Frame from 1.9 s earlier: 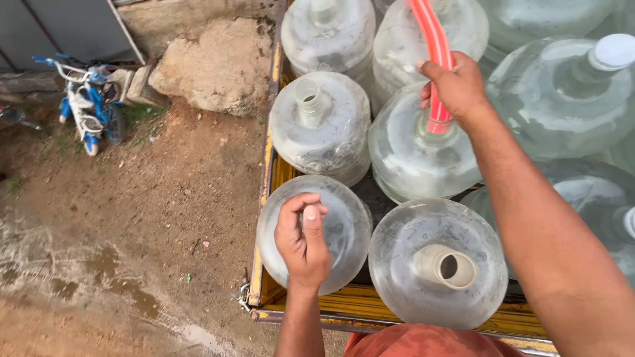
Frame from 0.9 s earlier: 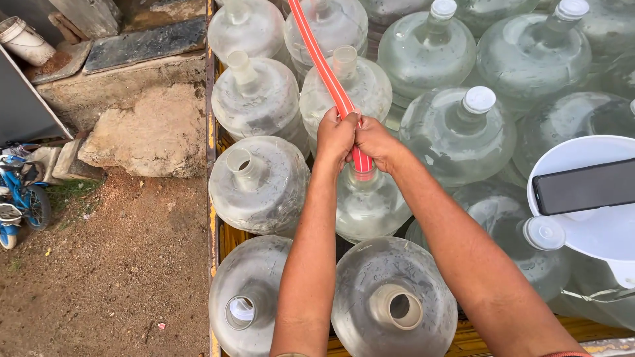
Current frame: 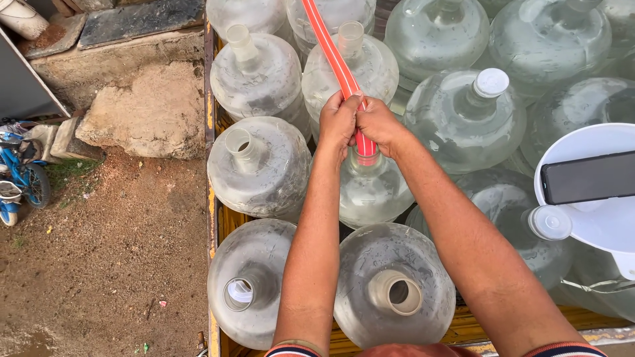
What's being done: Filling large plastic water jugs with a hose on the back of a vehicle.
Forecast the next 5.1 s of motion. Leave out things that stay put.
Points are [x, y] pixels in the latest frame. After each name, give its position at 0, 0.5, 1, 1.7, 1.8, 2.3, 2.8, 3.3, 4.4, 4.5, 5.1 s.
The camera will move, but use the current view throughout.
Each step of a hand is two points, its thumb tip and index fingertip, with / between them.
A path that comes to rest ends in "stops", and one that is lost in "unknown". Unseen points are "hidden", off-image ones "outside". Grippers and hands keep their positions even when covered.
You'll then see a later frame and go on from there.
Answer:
red hose with white stripes: [339, 67] [340, 71] [337, 69] [335, 64] [335, 64] [335, 63] [336, 66] [336, 64] [328, 58] stops
left hand: [358, 92]/[362, 95] [358, 95]/[362, 97] [355, 95]/[359, 95] [354, 95]/[358, 94] [355, 94]/[359, 95] [354, 95]/[358, 94] [352, 95]/[356, 92] [350, 92]/[355, 91] [343, 95]/[348, 92] stops
right hand: [349, 115]/[344, 113] [348, 116]/[343, 116] [347, 116]/[342, 116] [348, 117]/[342, 114] [348, 116]/[343, 114] [347, 117]/[341, 113] [346, 118]/[339, 113] [344, 116]/[337, 110] [337, 115]/[330, 111] stops

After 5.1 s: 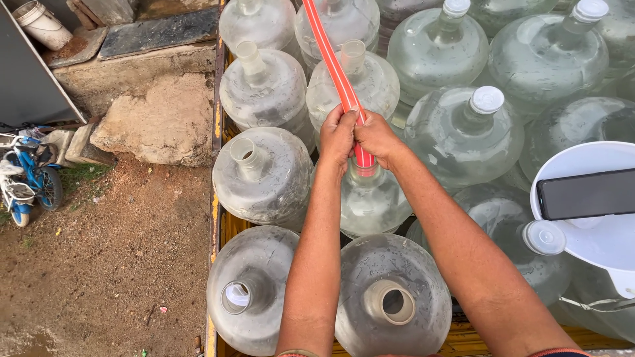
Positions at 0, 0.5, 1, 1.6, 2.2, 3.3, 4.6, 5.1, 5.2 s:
red hose with white stripes: [338, 76] [337, 77] [336, 75] [335, 71] [332, 67] [335, 71] [328, 65] stops
left hand: [353, 107]/[358, 104] [352, 107]/[357, 103] [351, 106]/[355, 103] [350, 106]/[355, 101] [350, 106]/[355, 103] [350, 105]/[356, 102] [343, 94]/[356, 101] [343, 99]/[355, 103] [343, 100]/[355, 104]
right hand: [348, 129]/[341, 123] [349, 128]/[341, 122] [347, 126]/[340, 122] [346, 126]/[340, 121] [346, 126]/[339, 121] [344, 126]/[339, 120] [345, 113]/[342, 132] stops

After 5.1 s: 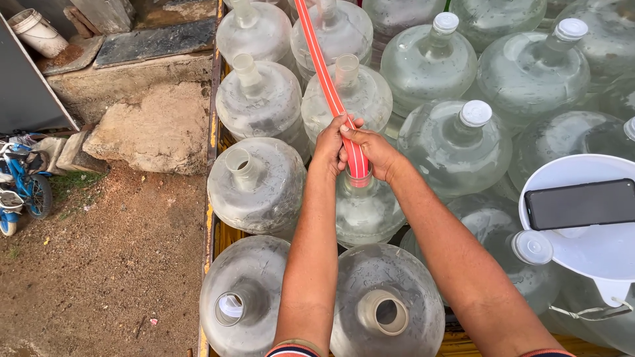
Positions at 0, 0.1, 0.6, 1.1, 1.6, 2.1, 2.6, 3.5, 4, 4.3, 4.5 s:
left hand: [342, 114]/[353, 118] [341, 114]/[353, 119] [342, 111]/[353, 117] [344, 112]/[355, 117] [344, 111]/[355, 117] [350, 104]/[353, 118] [347, 94]/[352, 108] [345, 92]/[351, 108] [346, 91]/[350, 106] stops
right hand: [344, 126]/[339, 144] [344, 127]/[339, 145] [344, 125]/[339, 141] [348, 125]/[341, 141] [347, 124]/[341, 141] [345, 136]/[337, 141] [353, 114]/[342, 130] [356, 110]/[344, 132] stops

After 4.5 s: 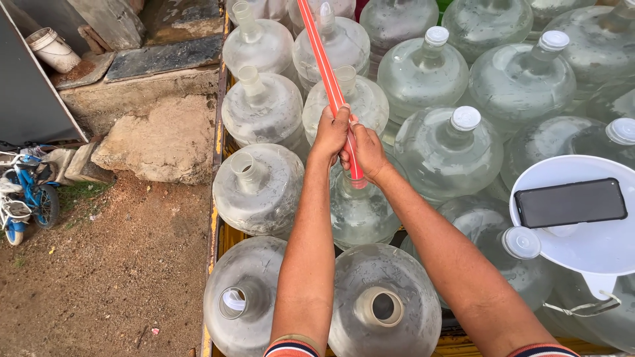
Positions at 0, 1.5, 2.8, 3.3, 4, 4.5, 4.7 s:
red hose with white stripes: [332, 87] [358, 177] [328, 143] [325, 135] [332, 161] stops
white plastic jug cap: [234, 299] [234, 299] [359, 154] [354, 167] [359, 175] [364, 184] [366, 189]
left hand: [344, 104]/[348, 115] [385, 210]/[378, 203] [374, 159]/[359, 144] [362, 173]/[351, 150] unknown
right hand: [355, 122]/[344, 144] [399, 237]/[378, 255] [336, 228]/[333, 211] [333, 228]/[333, 221] [338, 228]/[334, 207] [341, 229]/[338, 204] [345, 226]/[341, 207]

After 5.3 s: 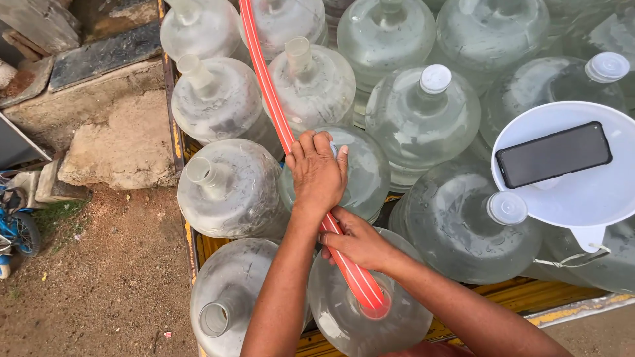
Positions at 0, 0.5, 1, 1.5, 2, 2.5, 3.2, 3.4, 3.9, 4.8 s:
red hose with white stripes: [291, 149] [297, 160] [301, 174] [279, 153] [282, 150] [281, 151] [284, 165] [300, 172] [291, 175] [293, 140]
white plastic jug cap: hidden hidden hidden hidden hidden hidden [501, 221] [473, 235] [329, 200] [360, 227]
left hand: [346, 150]/[328, 137] [348, 153]/[332, 140] [345, 160]/[332, 133] [319, 176]/[296, 143] [318, 177]/[291, 145] [318, 177]/[292, 144] [314, 184]/[277, 162] [338, 244]/[326, 223] [363, 263]/[359, 255] [358, 288]/[351, 271]
right hand: [320, 237]/[315, 224] [322, 239]/[315, 220] [335, 239]/[338, 259] [312, 246]/[317, 262] [529, 201]/[542, 194] [498, 204]/[526, 185] [505, 236]/[517, 223] [468, 247]/[473, 241] [324, 200]/[313, 206] [353, 230]/[344, 227]

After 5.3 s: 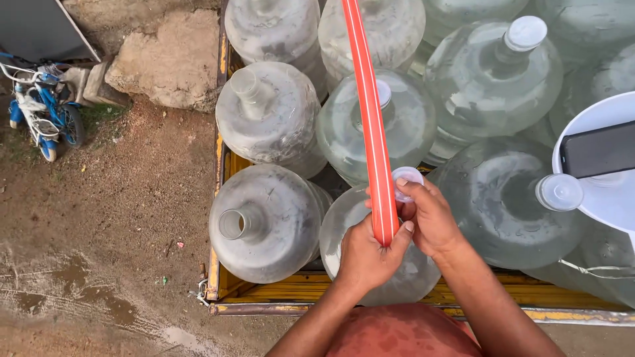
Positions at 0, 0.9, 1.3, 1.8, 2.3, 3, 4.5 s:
red hose with white stripes: [372, 114] [381, 131] [386, 145] [401, 148] [399, 148] [400, 148] [400, 142]
white plastic jug cap: [406, 182] [421, 175] [436, 189] [437, 202] [440, 209] [443, 210] [446, 210]
left hand: [410, 229]/[400, 223] [404, 224]/[405, 215] [376, 175]/[398, 167] [421, 169]/[417, 179] [419, 170]/[419, 175] [421, 174]/[420, 175] [427, 180]/[420, 174]
right hand: [402, 182]/[381, 182] [425, 172]/[402, 175] [442, 183]/[423, 185] [437, 200]/[422, 203] [441, 208]/[425, 206] [442, 210]/[428, 206] [446, 211]/[432, 209]

